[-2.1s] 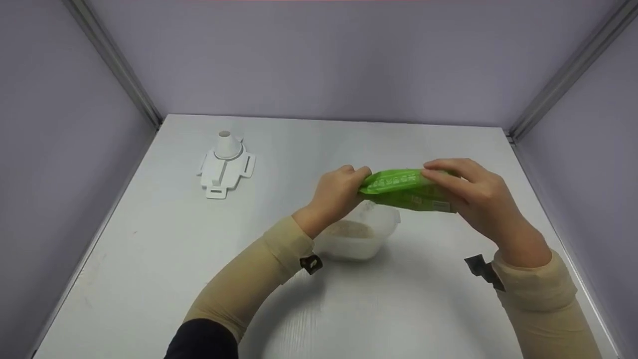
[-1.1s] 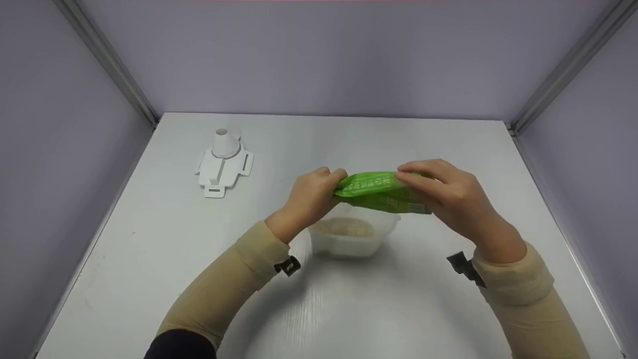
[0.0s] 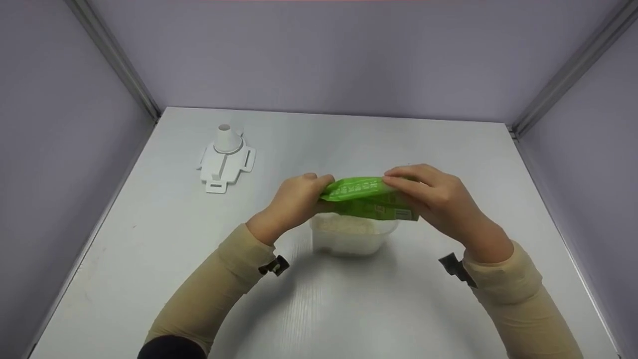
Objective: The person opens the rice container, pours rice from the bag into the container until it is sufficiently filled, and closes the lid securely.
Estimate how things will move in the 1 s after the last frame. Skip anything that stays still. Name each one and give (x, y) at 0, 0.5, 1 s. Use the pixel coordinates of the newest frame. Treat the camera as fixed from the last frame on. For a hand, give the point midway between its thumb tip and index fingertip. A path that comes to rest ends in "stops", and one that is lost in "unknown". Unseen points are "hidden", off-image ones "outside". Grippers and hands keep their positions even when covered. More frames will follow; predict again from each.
green rice bag: (368, 197) (384, 199) (405, 199)
left hand: (332, 200) (349, 203) (370, 205)
right hand: (388, 189) (403, 187) (430, 186)

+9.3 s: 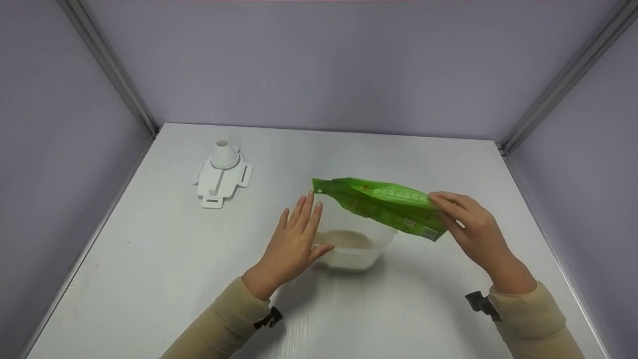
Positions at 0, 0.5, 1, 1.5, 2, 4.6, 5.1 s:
green rice bag: (384, 205) (396, 196) (409, 189) (418, 188) (430, 185) hidden (456, 197)
right hand: (433, 207) (443, 201) (457, 195) (462, 194) (473, 194) unknown

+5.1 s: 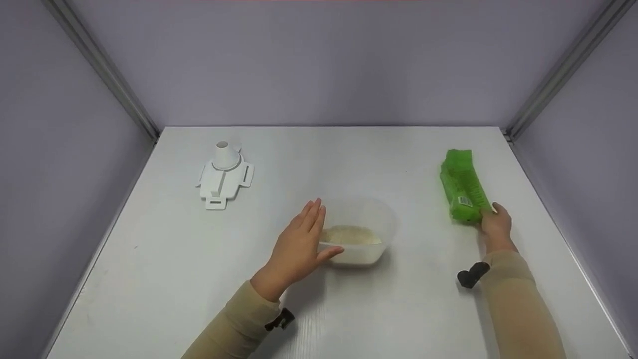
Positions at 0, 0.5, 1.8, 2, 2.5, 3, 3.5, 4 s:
right hand: (490, 206) (486, 201) (485, 199) (481, 199) (445, 199) (387, 220) (366, 227) unknown

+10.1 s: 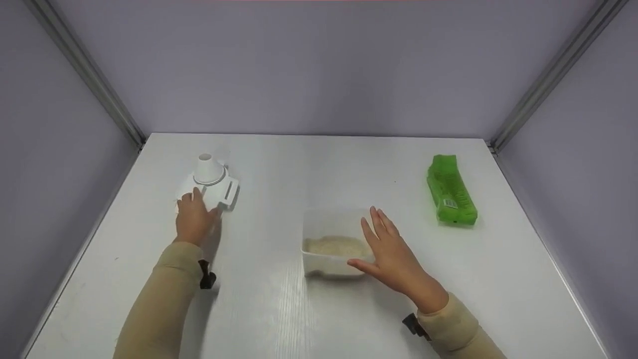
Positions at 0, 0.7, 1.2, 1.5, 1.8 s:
left hand: (203, 199) (194, 201) (189, 199) (189, 198) unknown

